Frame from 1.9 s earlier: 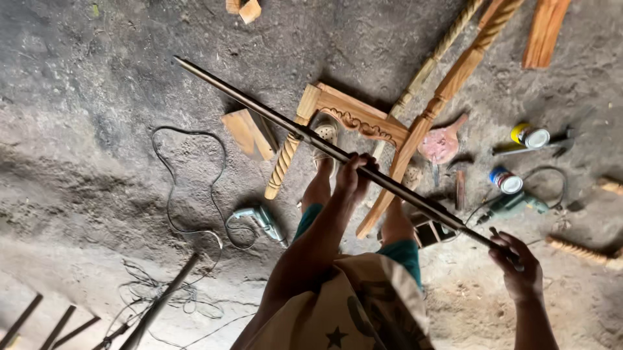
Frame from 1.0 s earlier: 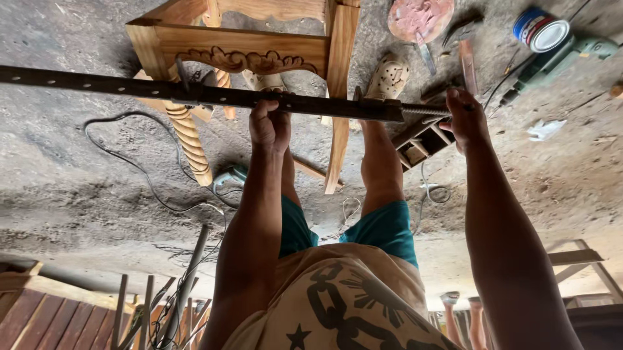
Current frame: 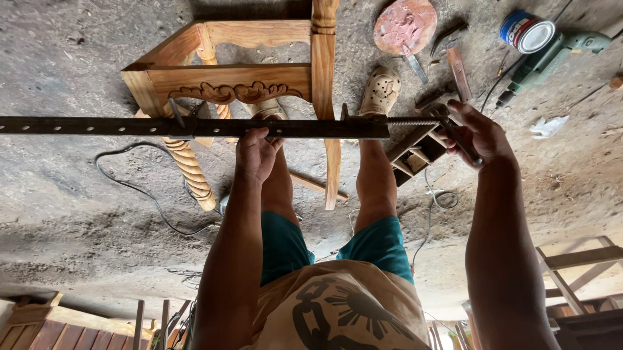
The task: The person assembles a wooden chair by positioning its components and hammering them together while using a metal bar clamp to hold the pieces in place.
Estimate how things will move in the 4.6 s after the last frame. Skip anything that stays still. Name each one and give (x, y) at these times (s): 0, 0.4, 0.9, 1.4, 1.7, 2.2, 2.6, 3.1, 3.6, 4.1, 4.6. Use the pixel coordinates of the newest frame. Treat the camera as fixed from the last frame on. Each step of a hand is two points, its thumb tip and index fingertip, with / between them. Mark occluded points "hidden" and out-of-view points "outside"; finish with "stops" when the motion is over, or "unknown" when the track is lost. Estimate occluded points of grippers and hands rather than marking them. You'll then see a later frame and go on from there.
long metal bar clamp: (222, 127) (228, 125) (222, 131) (212, 128) (187, 130) (150, 130) (149, 128) (157, 135) (131, 151) (82, 138) (108, 121)
left hand: (265, 130)/(266, 114) (268, 130)/(270, 119) (265, 135)/(265, 118) (261, 127)/(268, 128) (197, 154)/(195, 155) (179, 143)/(178, 143) (192, 174)/(187, 170) (175, 149)/(199, 132) (166, 159)/(169, 153) (91, 147)/(90, 136) (71, 125)/(85, 112)
right hand: (457, 110)/(453, 103) (427, 158)/(427, 151) (512, 74)/(463, 81) (459, 125)/(455, 115) (350, 130)/(349, 108) (253, 139)/(248, 123) (243, 156)/(241, 140) (248, 165)/(239, 148) (257, 171)/(244, 156) (214, 145)/(195, 129) (235, 130)/(211, 110)

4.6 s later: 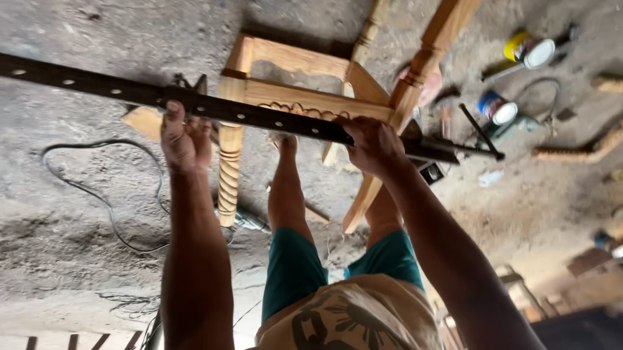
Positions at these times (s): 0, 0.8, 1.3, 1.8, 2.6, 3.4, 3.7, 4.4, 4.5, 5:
long metal bar clamp: (219, 109) (231, 108) (227, 103) (231, 79) (238, 88) (222, 87) (217, 87) (227, 85) (221, 88) (251, 96)
left hand: (173, 105)/(181, 93) (192, 107)/(196, 103) (191, 107)/(199, 99) (170, 127)/(171, 124) (202, 135)/(207, 124) (181, 114)/(190, 115) (172, 116)/(191, 116) (190, 108)/(145, 89) (197, 107)/(138, 82) (325, 133)/(334, 94)
right hand: (350, 139)/(333, 117) (364, 129)/(348, 113) (350, 120)/(348, 118) (361, 111)/(363, 100) (359, 114)/(363, 104) (356, 111)/(358, 102) (356, 112)/(359, 102) (358, 109)/(360, 111) (357, 111)/(359, 113) (501, 132)/(511, 111)

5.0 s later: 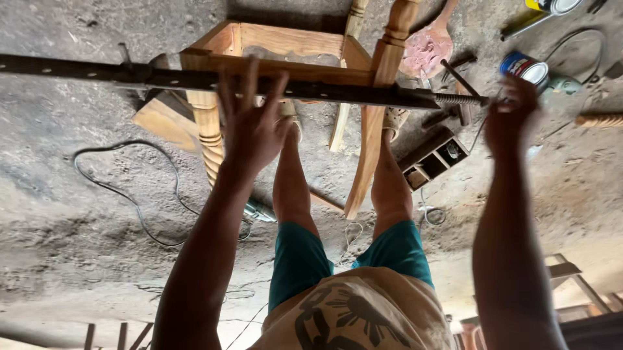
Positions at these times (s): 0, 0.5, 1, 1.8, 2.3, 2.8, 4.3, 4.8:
long metal bar clamp: (204, 81) (241, 82) (237, 78) (226, 77) (223, 74) (214, 77) (221, 73) (199, 82)
left hand: (286, 115)/(275, 70) (317, 99)/(335, 66) (315, 97)/(333, 62) (313, 94)/(332, 65) (311, 97)/(322, 81) (317, 95)/(320, 85) (211, 99)/(196, 86) (134, 66)/(133, 58)
right hand: (486, 103)/(495, 77) (462, 121)/(468, 109) (532, 73)/(514, 69) (513, 151)/(489, 165) (486, 159)/(487, 143) (488, 162)/(495, 140) (486, 136)/(500, 109) (494, 144)/(494, 135)

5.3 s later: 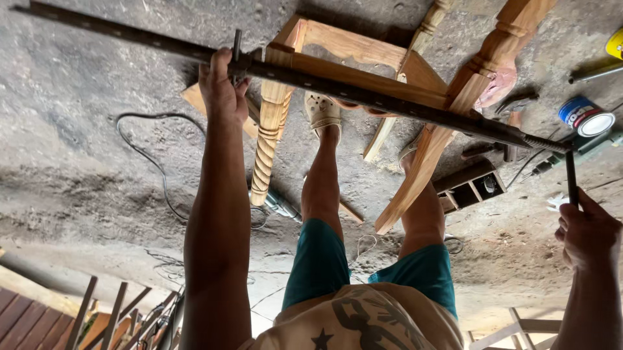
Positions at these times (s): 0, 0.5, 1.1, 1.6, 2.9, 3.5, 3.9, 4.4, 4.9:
long metal bar clamp: (282, 75) (307, 86) (324, 82) (342, 78) (303, 70) (315, 78) (302, 81) (318, 79) (323, 82)
left hand: (227, 54)/(221, 54) (323, 95)/(291, 61) (414, 118)/(441, 88) (408, 119)/(438, 91) (411, 108)/(433, 85) (411, 109)/(434, 87) (406, 109)/(435, 83) (414, 107)/(432, 84) (412, 107)/(431, 84)
right hand: (559, 210)/(565, 191) outside/(618, 145) (527, 150)/(561, 123) outside/(595, 163) (581, 112)/(546, 116) outside/(590, 87) (531, 138)/(501, 151) (614, 108)/(574, 111) outside/(599, 175)

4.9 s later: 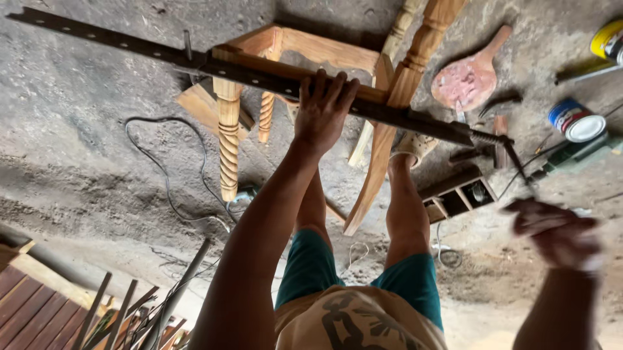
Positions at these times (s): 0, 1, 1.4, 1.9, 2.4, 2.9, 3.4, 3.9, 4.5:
long metal bar clamp: (248, 77) (252, 87) (258, 110) (263, 112) (294, 150) (279, 123) (240, 77) (285, 69) (307, 79)
left hand: (343, 102)/(355, 78) (341, 116)/(344, 88) (324, 111)/(324, 85) (325, 112)/(323, 87) (327, 116)/(320, 100) (327, 111)/(325, 97) (314, 98)/(325, 74) (330, 111)/(340, 75) (332, 108)/(349, 71)
right hand: (580, 189)/(534, 172) (486, 149)/(467, 142) (497, 154)/(482, 142) (485, 158)/(470, 153) (495, 165)/(475, 147) (485, 162)/(457, 152) (467, 206)/(473, 199) (499, 213)/(511, 195) (571, 178)/(548, 180)

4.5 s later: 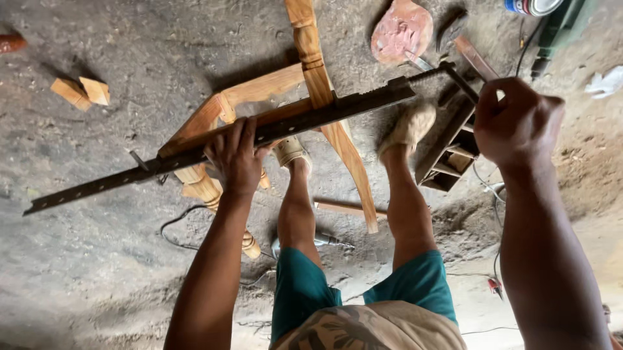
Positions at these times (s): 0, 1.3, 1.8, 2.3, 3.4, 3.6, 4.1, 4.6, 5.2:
long metal bar clamp: (209, 152) (219, 151) (233, 160) (221, 170) (202, 175) (205, 171) (203, 174) (176, 190) (176, 190)
claw hammer with wooden handle: (471, 55) (494, 93) (335, 213) (315, 204) (283, 208) (288, 205) (294, 201) (352, 232) (372, 203)
left hand: (265, 149)/(251, 116) (257, 157)/(244, 124) (273, 162)/(274, 123) (275, 158)/(279, 128) (267, 155)/(266, 129) (267, 154)/(269, 128) (271, 153)/(267, 128) (229, 217)/(197, 208) (241, 202)/(226, 199)
right hand: (499, 80)/(483, 94) (478, 112)/(486, 101) (333, 223)/(333, 200) (315, 192)/(315, 185) (294, 193)/(281, 185) (298, 191)/(283, 186) (304, 190)/(290, 182) (350, 242)/(358, 226) (379, 220)/(377, 193)

